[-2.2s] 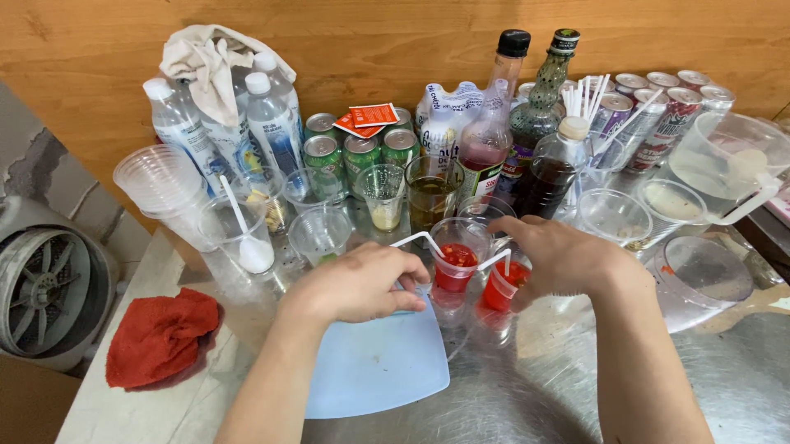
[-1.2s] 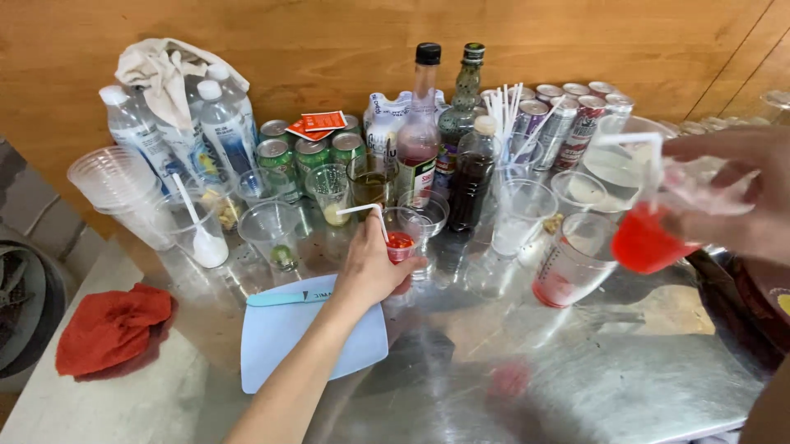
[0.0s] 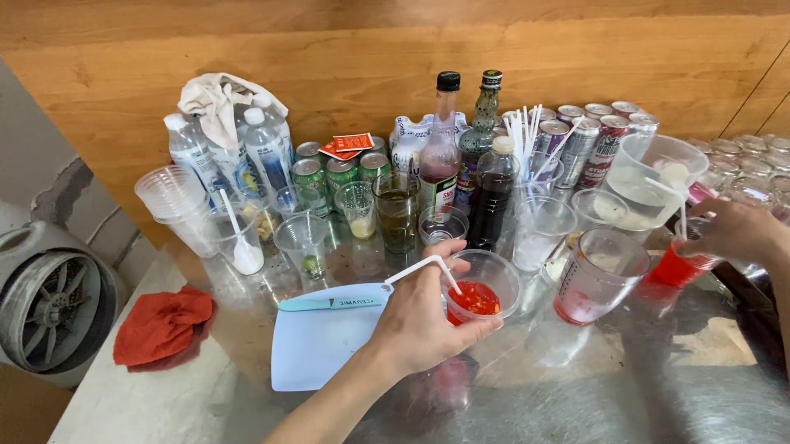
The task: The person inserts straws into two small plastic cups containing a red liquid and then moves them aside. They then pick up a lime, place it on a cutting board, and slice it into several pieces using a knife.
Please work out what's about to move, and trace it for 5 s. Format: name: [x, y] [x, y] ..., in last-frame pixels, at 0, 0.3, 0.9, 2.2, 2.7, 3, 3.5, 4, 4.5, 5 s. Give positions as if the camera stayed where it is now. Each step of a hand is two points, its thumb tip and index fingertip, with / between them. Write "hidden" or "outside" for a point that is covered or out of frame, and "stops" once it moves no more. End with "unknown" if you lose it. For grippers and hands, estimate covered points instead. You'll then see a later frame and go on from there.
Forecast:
plastic cup of red drink with straw: [478, 294] [498, 310] [553, 360] [471, 320] [457, 318] [453, 320] [437, 326] [391, 309] [397, 311] [473, 373]
clear measuring shaker cup: [599, 277] [599, 277] [599, 277] [559, 266] [513, 268] [519, 256] [521, 241] [489, 244] [478, 249] [478, 249]
left hand: [499, 326]/[462, 249] [519, 345]/[483, 264] [567, 407]/[525, 270] [500, 353]/[470, 274] [495, 348]/[465, 273] [494, 351]/[466, 278] [488, 356]/[454, 295] [459, 328]/[424, 268] [462, 339]/[432, 275] [495, 428]/[493, 306]
right hand: [674, 249]/[689, 216] [662, 239]/[702, 155] [582, 416]/[524, 250] [547, 307]/[569, 226] [516, 285]/[499, 236] [533, 291]/[481, 247] [513, 299]/[451, 268] [481, 270]/[506, 212] [497, 343]/[453, 256] [541, 407]/[502, 326]

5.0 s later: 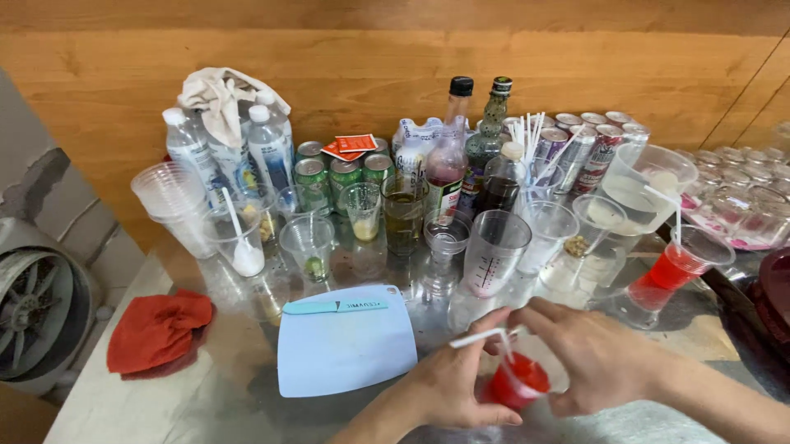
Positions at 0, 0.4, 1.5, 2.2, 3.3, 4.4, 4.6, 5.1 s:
plastic cup of red drink with straw: [521, 374] [661, 308] [700, 300] [678, 311] stops
clear measuring shaker cup: [495, 253] [495, 253] [495, 253] [507, 259] [615, 273] [630, 261] [626, 262] [554, 282]
left hand: [516, 427]/[507, 307] [503, 402]/[495, 305] [501, 397]/[500, 317] [370, 263]/[341, 226] [288, 256]/[281, 239] [305, 266]/[286, 241] [305, 267]/[280, 240] [214, 287]/[166, 284]
right hand: [553, 406]/[512, 327] [679, 322]/[685, 262] [633, 294]/[660, 247] [515, 274]/[530, 264] [588, 267]/[611, 224] [618, 254]/[667, 209] [610, 241]/[674, 197] [544, 284]/[577, 209]

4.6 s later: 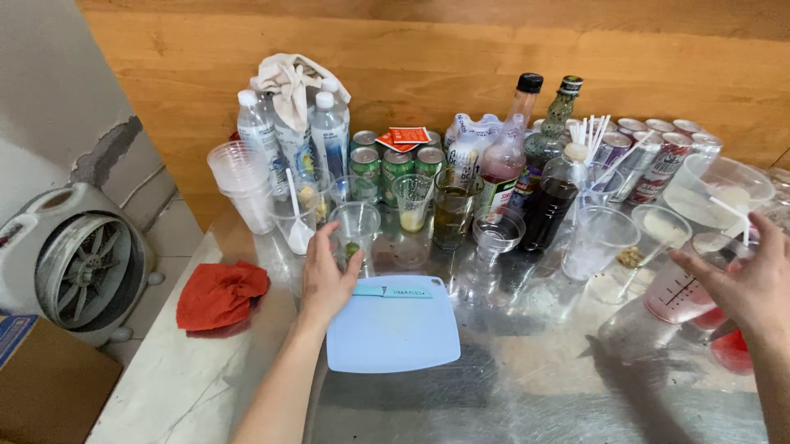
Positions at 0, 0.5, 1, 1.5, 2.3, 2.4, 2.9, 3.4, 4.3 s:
clear measuring shaker cup: [694, 279] [614, 292] [597, 277] stops
red cloth: [221, 296] [218, 298] [312, 292] [393, 313] [376, 410] [398, 443] [118, 326] [241, 283] [241, 283]
light blue cutting board: [393, 324] [393, 324] [393, 324] [393, 324] [418, 335] [442, 366] [440, 367] [420, 323] [406, 318]
teal ceramic knife: [383, 291] [383, 291] [383, 291] [387, 292] [396, 295] [399, 303] [399, 303] [390, 293] [407, 286]
left hand: [359, 254]/[337, 226] [275, 264]/[232, 258] [310, 276]/[311, 280] [399, 300]/[406, 281] outside outside [129, 323]/[127, 324] [331, 308]/[360, 283] [321, 118]/[323, 119]
right hand: [677, 255]/[756, 215] [603, 293]/[647, 219] [447, 321]/[459, 240] [400, 310]/[419, 299] [444, 324]/[457, 305] [439, 323]/[452, 301] [509, 437]/[441, 381] [406, 370]/[401, 326] [419, 300]/[402, 266]

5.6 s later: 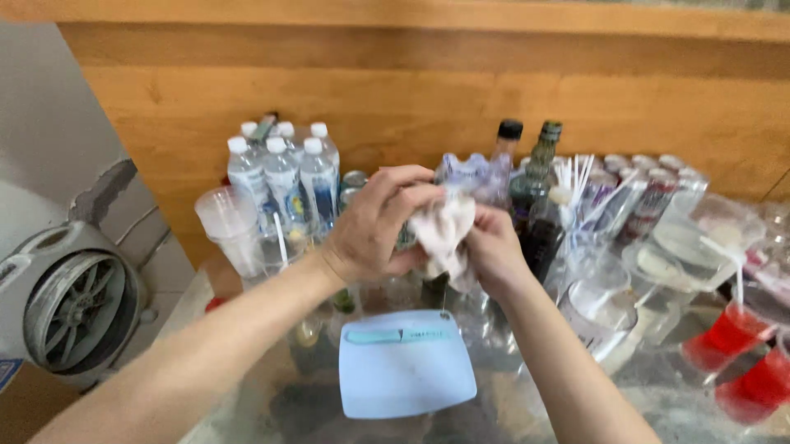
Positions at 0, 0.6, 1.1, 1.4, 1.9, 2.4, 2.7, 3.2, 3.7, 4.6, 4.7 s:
off-white cloth: [444, 234] [447, 255] [500, 294] [445, 228] [382, 178] stops
slim dark gadget: [264, 127] [264, 127] [264, 127] [264, 127] [279, 118] [265, 116] [255, 115] hidden hidden hidden hidden
left hand: [441, 265]/[443, 187] [436, 234]/[447, 215] [475, 317]/[481, 270] [418, 233]/[423, 227] [275, 115]/[242, 119] [247, 140]/[251, 112] [247, 148]/[228, 127] [451, 378]/[458, 346] [483, 413]/[488, 374] [465, 280]/[466, 221] [443, 256]/[442, 199]
right hand: [447, 215]/[439, 219] [444, 231]/[443, 217] [482, 262]/[469, 258] [481, 302]/[468, 250] [487, 264]/[474, 294] [480, 275]/[459, 262] [477, 286]/[462, 270] [482, 175]/[514, 133] [424, 242]/[447, 198] [451, 220]/[457, 175] [467, 198]/[473, 151]

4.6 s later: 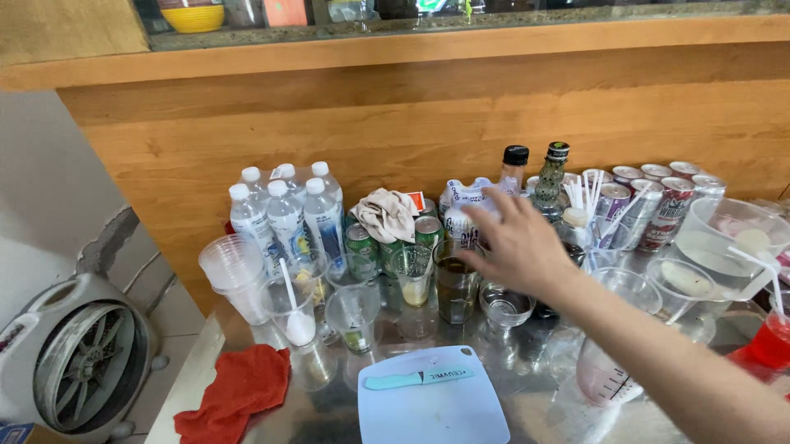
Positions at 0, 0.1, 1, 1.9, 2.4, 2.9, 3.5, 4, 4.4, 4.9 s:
clear measuring shaker cup: [609, 368] [609, 368] [609, 368] [609, 368] [609, 368] [609, 368] [609, 368] [603, 358] [547, 373] [543, 355]
off-white cloth: [386, 215] [386, 215] [386, 215] [266, 164] [255, 173] stops
clear shaker lid: [506, 305] [506, 305] [506, 305] [506, 305] [506, 305] [501, 302] [465, 380] [397, 336] [397, 331] [402, 335]
left hand: [485, 342]/[479, 275] [456, 314]/[449, 249] [285, 149]/[253, 142] [278, 169]/[242, 164] [434, 228]/[417, 207] outside/[446, 434] [464, 382]/[455, 345] [378, 349]/[370, 328] [396, 344]/[363, 318] [396, 355]/[379, 339]
right hand: [459, 253]/[460, 205] [473, 228]/[475, 179] [495, 182]/[499, 146] [504, 164]/[504, 152] [494, 188]/[500, 131] [507, 337]/[504, 322] [517, 429]/[492, 414] [578, 388]/[596, 357] [522, 404]/[544, 361] [521, 372]/[563, 302]

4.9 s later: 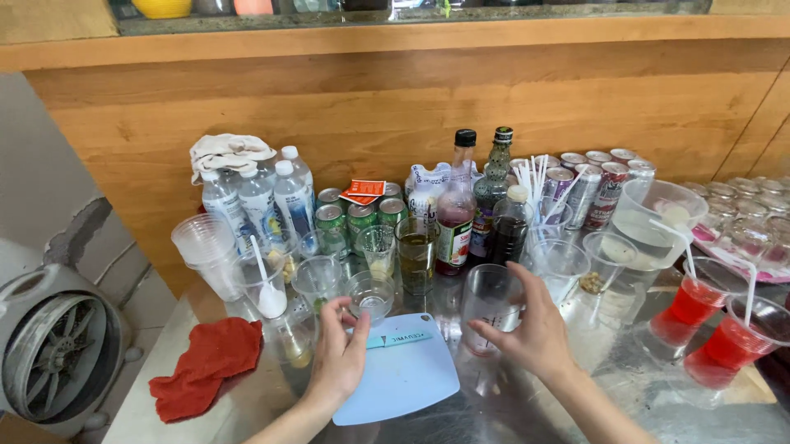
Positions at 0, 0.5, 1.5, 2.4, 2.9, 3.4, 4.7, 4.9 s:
clear measuring shaker cup: [491, 310] [483, 304] [476, 302] [501, 288] stops
small green lime: [321, 305] hidden hidden hidden hidden hidden [428, 340] [434, 342]
left hand: [363, 313]/[350, 303] [320, 297]/[305, 284] [348, 306]/[349, 302] [339, 271]/[316, 285] [342, 322]/[325, 280] [344, 317]/[331, 286] [429, 362]/[436, 350] [425, 358]/[433, 348]
right hand: [473, 325]/[509, 264] [468, 323]/[513, 270] [464, 331]/[509, 273] [423, 357]/[415, 336] [425, 359]/[422, 319] [430, 353]/[433, 311] [430, 358]/[438, 313] [431, 352]/[431, 330]

